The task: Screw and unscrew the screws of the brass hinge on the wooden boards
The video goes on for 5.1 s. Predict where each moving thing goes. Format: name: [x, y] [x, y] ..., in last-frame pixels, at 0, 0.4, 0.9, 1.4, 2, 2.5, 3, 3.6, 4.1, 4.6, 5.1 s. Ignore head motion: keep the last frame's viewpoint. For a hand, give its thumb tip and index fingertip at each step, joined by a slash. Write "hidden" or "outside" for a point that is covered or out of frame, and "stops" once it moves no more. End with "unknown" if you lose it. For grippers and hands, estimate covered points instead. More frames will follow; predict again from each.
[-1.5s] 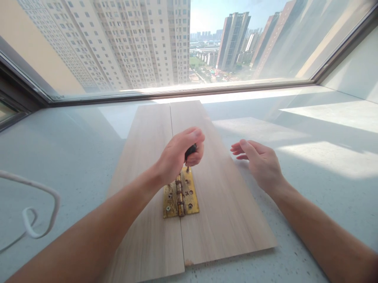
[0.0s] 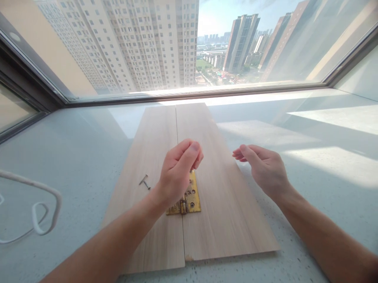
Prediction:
black-handled screwdriver: hidden [183, 154] [191, 159] [198, 165] [191, 152] [192, 155] [192, 159] [192, 155] [191, 152] hidden hidden
left hand: [201, 145]/[198, 170] [206, 140]/[201, 163] [211, 137]/[192, 167] [211, 146]/[203, 159] [211, 137]/[194, 163] [205, 135]/[182, 153] [200, 141]/[205, 151] [204, 134]/[187, 159] [212, 137]/[194, 163] [217, 140]/[188, 156] [205, 137]/[204, 157]

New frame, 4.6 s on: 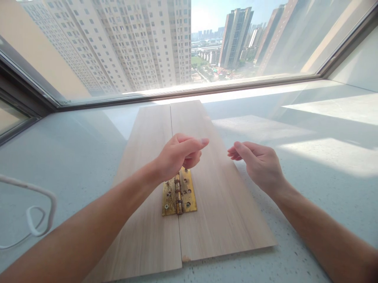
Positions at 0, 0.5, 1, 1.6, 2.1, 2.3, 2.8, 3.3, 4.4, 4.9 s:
black-handled screwdriver: hidden hidden hidden hidden hidden hidden [185, 167] [186, 161] [179, 152] [181, 155]
left hand: [208, 138]/[181, 156] [195, 136]/[196, 156] [212, 141]/[187, 162] [195, 138]/[190, 163] [204, 137]/[179, 161] [203, 138]/[182, 160] [199, 141]/[207, 162] [193, 137]/[202, 152] [198, 136]/[186, 166] [200, 140]/[178, 154]

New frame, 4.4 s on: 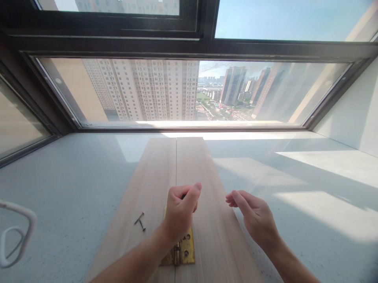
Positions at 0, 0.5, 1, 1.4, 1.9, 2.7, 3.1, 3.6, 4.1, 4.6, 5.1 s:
black-handled screwdriver: [184, 196] [185, 199] [187, 203] hidden hidden [185, 203] hidden hidden hidden hidden [174, 180]
left hand: [201, 183]/[189, 210] [202, 188]/[182, 197] [200, 183]/[195, 199] [205, 186]/[190, 209] [209, 189]/[187, 204] [201, 192]/[188, 214] [211, 194]/[187, 211] [199, 188]/[189, 209] [206, 184]/[191, 208] [208, 197]/[184, 201] [176, 168]/[182, 169]
right hand: [233, 193]/[227, 203] [233, 193]/[227, 202] [233, 192]/[228, 201] [233, 193]/[227, 202] [232, 193]/[227, 203] [233, 194]/[227, 203] [233, 193]/[227, 202] [231, 194]/[226, 204] [235, 194]/[229, 203] [234, 194]/[228, 203] [217, 200]/[216, 194]

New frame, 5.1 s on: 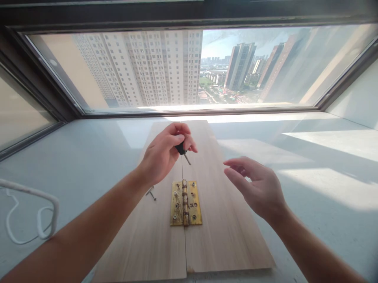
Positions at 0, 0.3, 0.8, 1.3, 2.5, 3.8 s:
black-handled screwdriver: [182, 150] [186, 161] [225, 171] [226, 174] [230, 167] [222, 184]
dark metal screw: [153, 197] hidden hidden hidden [176, 168] [180, 179]
left hand: [184, 140]/[189, 139] [163, 152]/[177, 142] [160, 189]/[161, 192] [192, 186]/[193, 185] [174, 165]/[176, 165] [181, 175]/[183, 176]
right hand: [224, 170]/[222, 167] [182, 170]/[188, 175] [226, 166]/[224, 169] [224, 167]/[221, 172] [228, 162]/[226, 165] [211, 183]/[213, 191]

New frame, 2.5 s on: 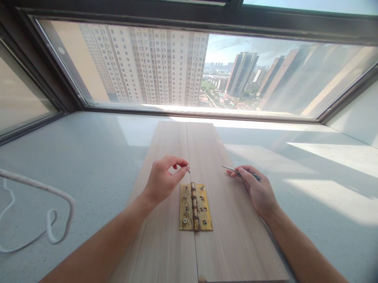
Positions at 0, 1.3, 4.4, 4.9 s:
black-handled screwdriver: [241, 173] [235, 191] [211, 160] [210, 162]
dark metal screw: [189, 171] [192, 182] hidden hidden
left hand: [186, 167]/[188, 167] [193, 178]/[194, 179] unknown
right hand: [241, 168]/[236, 171] [223, 189]/[224, 197] [207, 162]/[206, 161] [206, 164]/[205, 162]

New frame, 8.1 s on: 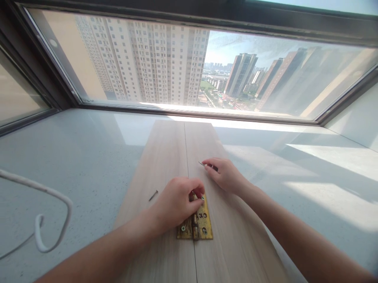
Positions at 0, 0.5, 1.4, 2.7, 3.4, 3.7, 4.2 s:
black-handled screwdriver: [211, 167] [222, 192] [213, 190] [212, 190] hidden hidden hidden
right hand: [208, 167]/[203, 165] [220, 194]/[229, 204] [216, 190]/[223, 198] [214, 191]/[225, 198] [212, 198]/[213, 205] [207, 200]/[208, 202] [207, 199]/[205, 200]

